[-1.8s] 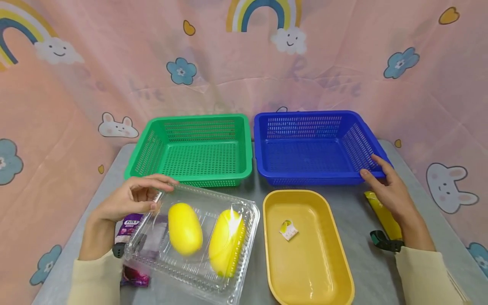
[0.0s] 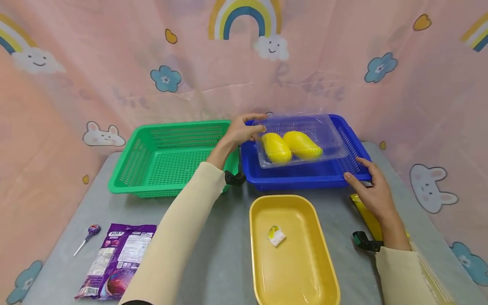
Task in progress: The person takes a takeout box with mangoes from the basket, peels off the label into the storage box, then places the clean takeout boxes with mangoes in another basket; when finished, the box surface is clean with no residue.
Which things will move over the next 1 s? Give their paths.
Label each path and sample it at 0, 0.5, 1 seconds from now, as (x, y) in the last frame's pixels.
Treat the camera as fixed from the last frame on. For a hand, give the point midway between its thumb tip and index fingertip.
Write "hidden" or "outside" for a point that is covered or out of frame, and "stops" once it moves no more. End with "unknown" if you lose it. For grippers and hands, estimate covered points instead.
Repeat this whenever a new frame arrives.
clear plastic takeout box with two yellow mangoes: (300, 140) (295, 152) (296, 153)
left hand: (274, 124) (277, 134) (278, 135)

